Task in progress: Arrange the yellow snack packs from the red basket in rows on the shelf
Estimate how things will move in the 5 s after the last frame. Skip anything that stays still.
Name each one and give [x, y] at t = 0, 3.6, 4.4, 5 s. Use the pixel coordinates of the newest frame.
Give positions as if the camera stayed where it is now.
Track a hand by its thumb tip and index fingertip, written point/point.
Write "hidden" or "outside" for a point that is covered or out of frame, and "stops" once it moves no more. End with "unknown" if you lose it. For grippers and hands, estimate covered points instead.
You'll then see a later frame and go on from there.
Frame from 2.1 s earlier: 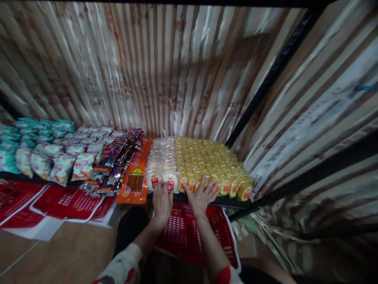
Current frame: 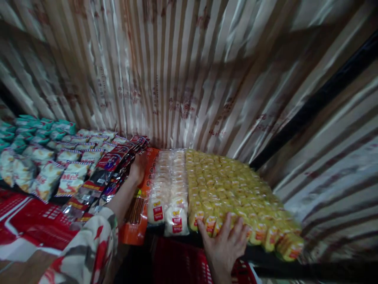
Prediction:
right hand: [198, 219]/[230, 214] [200, 219]/[229, 212] [200, 219]/[227, 213] [208, 223]/[228, 215]

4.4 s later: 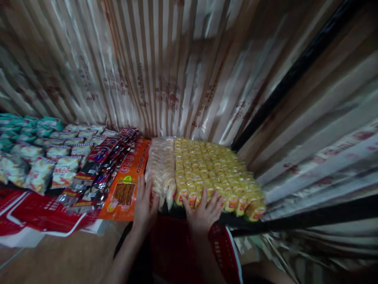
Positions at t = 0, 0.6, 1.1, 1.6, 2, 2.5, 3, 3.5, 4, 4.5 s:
white round snack pack with red label: [154, 198] [154, 198] [154, 198] [154, 198] [154, 198] [154, 198] [152, 196] [153, 190] stops
left hand: [158, 194]/[154, 179] [190, 221]/[193, 213] [194, 223]/[198, 220] [196, 223]/[200, 221] [199, 223]/[203, 220] [192, 230]/[198, 223] [157, 209]/[161, 200] [156, 200]/[154, 191] [155, 200]/[155, 190] [153, 202]/[152, 191]
right hand: [184, 197]/[206, 190] [191, 200]/[207, 192] [205, 208]/[216, 196] [211, 224]/[211, 218] [214, 215]/[211, 210] [212, 218]/[209, 212] [178, 218]/[172, 207] [167, 206]/[165, 194] [168, 204]/[165, 193] [169, 210]/[163, 196]

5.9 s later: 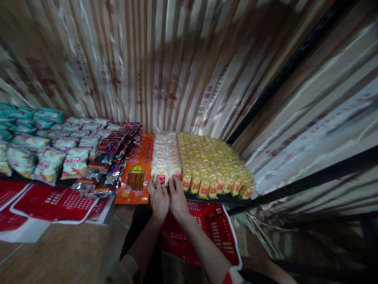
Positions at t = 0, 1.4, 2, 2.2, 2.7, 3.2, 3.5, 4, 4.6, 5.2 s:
white round snack pack with red label: hidden hidden hidden hidden hidden hidden [195, 229] [210, 237] [188, 211] [165, 188]
left hand: [162, 185]/[159, 175] [181, 205]/[189, 197] [177, 235]/[176, 231] [174, 234]/[174, 228] unknown
right hand: [168, 190]/[169, 177] [207, 209]/[207, 192] [192, 230]/[187, 229] unknown

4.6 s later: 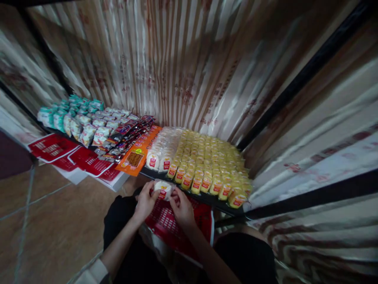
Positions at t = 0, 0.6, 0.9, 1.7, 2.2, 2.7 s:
white round snack pack with red label: [163, 190] [151, 167] [150, 164] [149, 161] stops
left hand: [158, 190]/[159, 184] [148, 168]/[148, 162] [147, 164]/[146, 158] [152, 163]/[150, 156] [152, 163]/[152, 158] [151, 163]/[148, 154]
right hand: [171, 198]/[171, 189] [159, 182]/[156, 173] [157, 179]/[155, 169] [160, 173]/[160, 163] [155, 161]/[153, 156] [147, 154]/[146, 151]

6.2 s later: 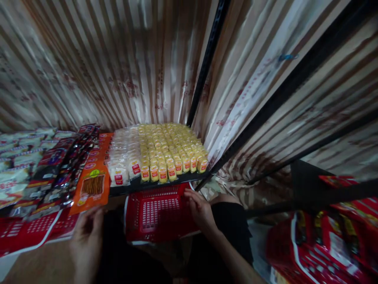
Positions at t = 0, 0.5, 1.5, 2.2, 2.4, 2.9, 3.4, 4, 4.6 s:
right hand: [190, 198]/[182, 194] [189, 181]/[185, 172] [201, 183]/[196, 169] [202, 179]/[202, 164] [200, 183]/[197, 167] [186, 187]/[178, 176] [192, 198]/[184, 191] [178, 191]/[169, 178] [193, 182]/[191, 168]

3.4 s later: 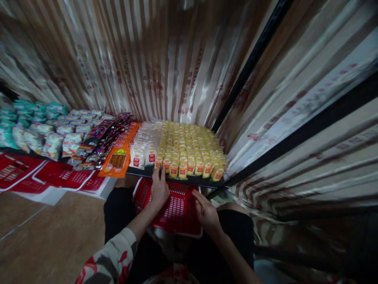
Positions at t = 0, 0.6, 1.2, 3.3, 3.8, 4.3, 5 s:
yellow snack pack with red label: [217, 173] [217, 173] [217, 173] [220, 173] [204, 181] [193, 175] [192, 172]
left hand: [163, 183]/[165, 167] [165, 183]/[172, 169] [178, 188]/[186, 176] [223, 178]/[225, 173] [207, 179]/[206, 176] [195, 172]/[196, 168] [190, 172]/[193, 166]
right hand: [197, 201]/[191, 192] [185, 189]/[179, 174] [202, 186]/[205, 171] [209, 192]/[223, 180] [210, 199]/[211, 187] [204, 199]/[201, 187] [194, 191]/[192, 176]

